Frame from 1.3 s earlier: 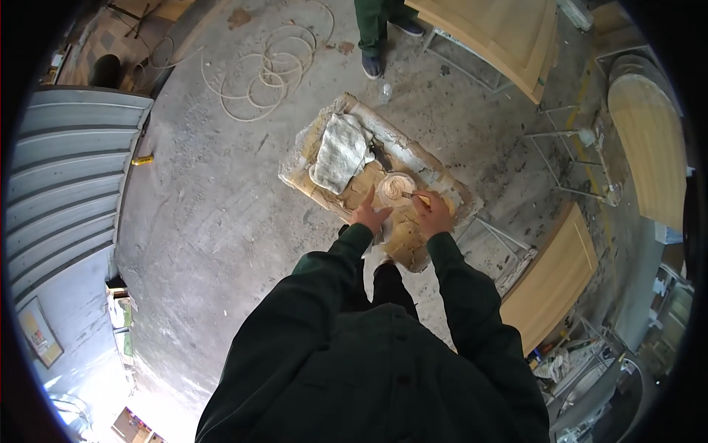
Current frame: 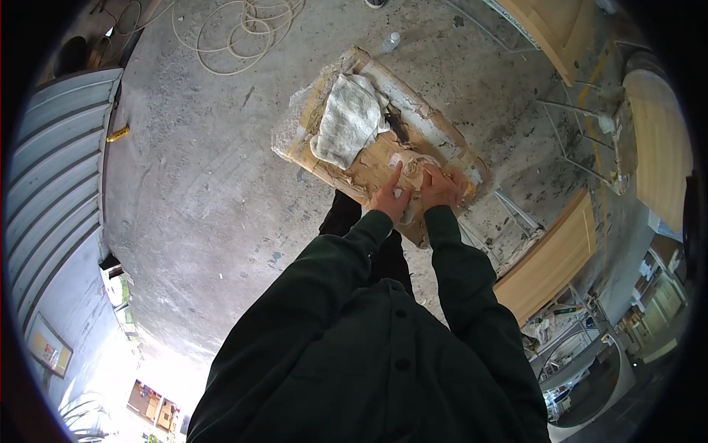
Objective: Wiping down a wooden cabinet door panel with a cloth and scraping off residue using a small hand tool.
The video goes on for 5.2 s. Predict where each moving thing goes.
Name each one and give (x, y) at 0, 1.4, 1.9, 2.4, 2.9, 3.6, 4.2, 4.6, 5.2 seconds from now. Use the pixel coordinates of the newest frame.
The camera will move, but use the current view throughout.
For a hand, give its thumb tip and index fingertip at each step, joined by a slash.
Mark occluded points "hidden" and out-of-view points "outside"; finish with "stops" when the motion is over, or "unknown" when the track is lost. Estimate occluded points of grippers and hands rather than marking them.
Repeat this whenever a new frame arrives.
small white wiping cloth: (405, 208) (376, 254) (481, 288) (505, 283) stops
small metal scraper blade: (424, 171) (459, 360) (448, 357) (451, 330) (455, 322) (455, 317) stops
left hand: (410, 193)/(398, 162) (401, 239)/(397, 233) (480, 289)/(487, 287) (493, 292)/(500, 300) stops
right hand: (426, 172)/(427, 166) (453, 367)/(462, 358) (445, 361)/(445, 359) (447, 333)/(450, 329) (451, 323)/(457, 324) (446, 319)/(456, 321) stops

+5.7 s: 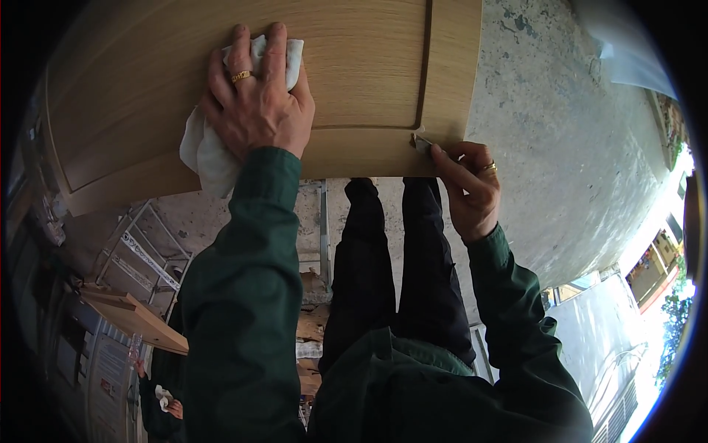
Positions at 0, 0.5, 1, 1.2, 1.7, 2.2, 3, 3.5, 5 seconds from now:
small white wiping cloth: (236, 113) (236, 112) (236, 113) (236, 113) (235, 112) (236, 112) (235, 113) (239, 112) outside
small metal scraper blade: (426, 142) (438, 132) (429, 141) (440, 133) (433, 133) (458, 152) (432, 137) (466, 140) outside
left hand: (294, 68)/(285, 30) (295, 66)/(287, 28) (294, 67)/(286, 29) (295, 67)/(286, 29) (294, 68)/(285, 28) (292, 66)/(284, 31) (292, 63)/(283, 30) (297, 74)/(289, 33) outside
right hand: (445, 170)/(434, 149) (459, 159)/(449, 134) (453, 168)/(438, 146) (458, 162)/(448, 137) (451, 161)/(440, 138) (465, 168)/(465, 151) (455, 167)/(444, 142) (474, 157)/(465, 142) unknown

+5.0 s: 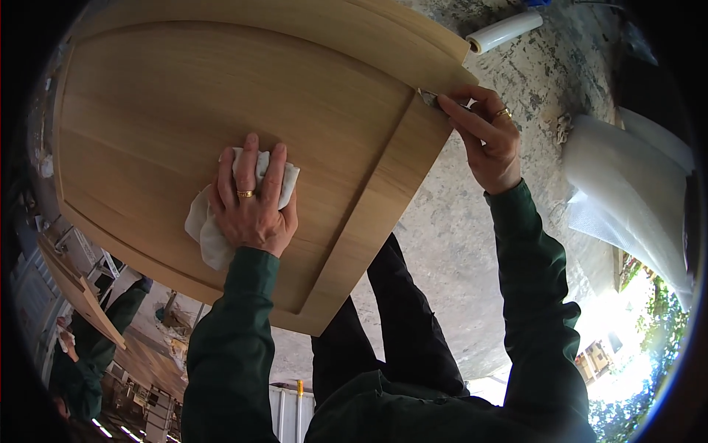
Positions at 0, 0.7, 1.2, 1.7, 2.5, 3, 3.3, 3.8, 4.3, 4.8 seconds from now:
small metal scraper blade: (434, 101) (433, 108) (426, 104) (428, 97) (433, 97) (426, 97) (423, 107) (441, 92) (427, 103) (422, 113)
right hand: (459, 120)/(443, 103) (462, 131)/(439, 112) (452, 125)/(435, 107) (453, 120)/(438, 104) (454, 123)/(440, 106) (460, 110)/(440, 99) (459, 107)/(437, 100) (468, 107)/(452, 95) (459, 120)/(441, 104) (456, 124)/(437, 108)

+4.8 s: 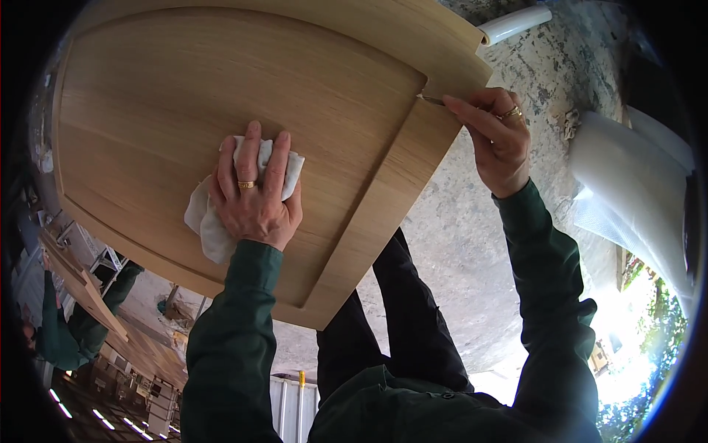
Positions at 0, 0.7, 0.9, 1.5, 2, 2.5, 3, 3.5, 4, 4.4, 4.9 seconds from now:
small white wiping cloth: (238, 196) (240, 194) (240, 193) (243, 193) (243, 195) (252, 190) (250, 208) (266, 219) (169, 120) (118, 91) (114, 87)
small metal scraper blade: (436, 102) (436, 101) (440, 85) (458, 60) (429, 87) (536, 63) (580, 61) outside hidden hidden hidden
right hand: (470, 114)/(452, 97) (474, 111)/(453, 98) (482, 95)/(457, 86) (485, 62)/(465, 59) (458, 84)/(447, 79) (566, 136)/(573, 123) (567, 70)/(571, 68) outside unknown

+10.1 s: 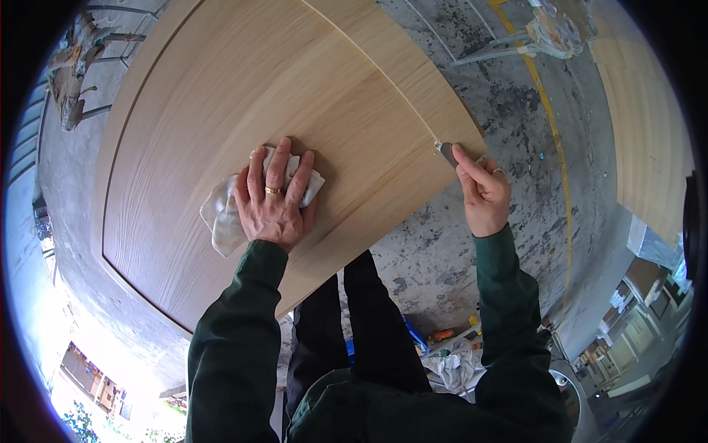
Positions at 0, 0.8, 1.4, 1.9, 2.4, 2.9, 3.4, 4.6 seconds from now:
small metal scraper blade: (449, 153) (448, 139) (444, 138) (465, 143) (450, 152) (446, 157) (445, 163) (441, 144)
right hand: (460, 170)/(456, 149) (465, 153)/(461, 141) (455, 160)/(454, 141) (475, 159)/(473, 143) (452, 174)/(455, 154) (454, 177)/(454, 159) (455, 176)/(456, 159) (450, 154)/(457, 160)

